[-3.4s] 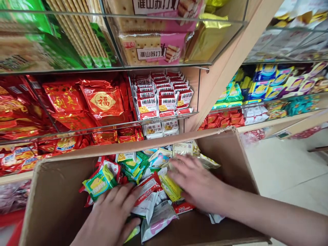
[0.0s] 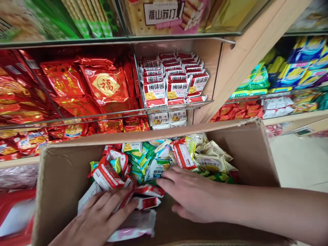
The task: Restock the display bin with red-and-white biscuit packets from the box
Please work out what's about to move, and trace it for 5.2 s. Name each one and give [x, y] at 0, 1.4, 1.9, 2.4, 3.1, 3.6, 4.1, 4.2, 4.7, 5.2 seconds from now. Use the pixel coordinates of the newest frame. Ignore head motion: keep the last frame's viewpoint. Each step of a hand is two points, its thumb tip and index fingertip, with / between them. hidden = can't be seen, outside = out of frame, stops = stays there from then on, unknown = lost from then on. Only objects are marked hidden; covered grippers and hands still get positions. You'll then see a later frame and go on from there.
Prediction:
red-and-white biscuit packet: hidden hidden hidden [174, 166] [206, 85] [190, 85] [194, 87] [196, 92] stops
left hand: [108, 226]/[131, 198] [134, 213]/[143, 186] [154, 208]/[163, 180] [170, 151]/[168, 147] [161, 142]/[158, 138] unknown
right hand: [174, 208]/[162, 192] [179, 199]/[173, 197] [170, 198]/[169, 192] [173, 148]/[176, 154] [206, 85]/[202, 72] [200, 79]/[192, 82] [202, 82]/[197, 79] [198, 85]/[195, 83] [124, 188]/[132, 183] [125, 179]/[122, 172]

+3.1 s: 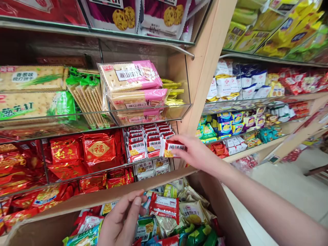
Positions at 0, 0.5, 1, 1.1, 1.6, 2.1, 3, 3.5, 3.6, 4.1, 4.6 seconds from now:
red-and-white biscuit packet: [172, 148] [166, 143] [170, 144] [171, 148] stops
right hand: [171, 150]/[168, 143] [171, 140]/[167, 141] [173, 141]/[170, 139] [169, 146]/[168, 143] outside outside outside outside outside outside outside/[142, 242]

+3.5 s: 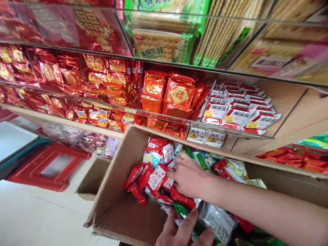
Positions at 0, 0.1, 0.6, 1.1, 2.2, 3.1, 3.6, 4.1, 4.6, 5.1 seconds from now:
red-and-white biscuit packet: hidden hidden hidden hidden [268, 123] [227, 113] [219, 114] stops
red snack packet with white floral label: hidden hidden hidden hidden hidden hidden hidden [157, 172] [156, 176] [156, 181]
large green-and-yellow biscuit packet: hidden hidden [218, 230] [218, 230] [218, 230] [218, 230] [218, 230] [218, 230] outside outside
right hand: [175, 184]/[175, 179] [182, 182]/[186, 183] [192, 191]/[196, 187] [194, 191]/[194, 181] [275, 132]/[270, 117] [239, 115]/[239, 114] [244, 126]/[243, 115] [204, 207]/[204, 209] [207, 213]/[202, 214] [213, 216]/[207, 217]

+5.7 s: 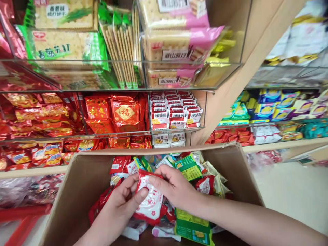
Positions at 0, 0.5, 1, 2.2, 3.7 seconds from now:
red snack packet with white floral label: [150, 198] [125, 195] [119, 197] [131, 191] hidden
left hand: [149, 188]/[147, 179] [123, 192]/[125, 177] [139, 223]/[151, 200] [129, 202]/[134, 185] [142, 242]/[155, 214]
right hand: [148, 178]/[155, 184] [169, 223]/[167, 209] [189, 218]/[184, 217] [162, 216]/[154, 207] [174, 187]/[174, 189]

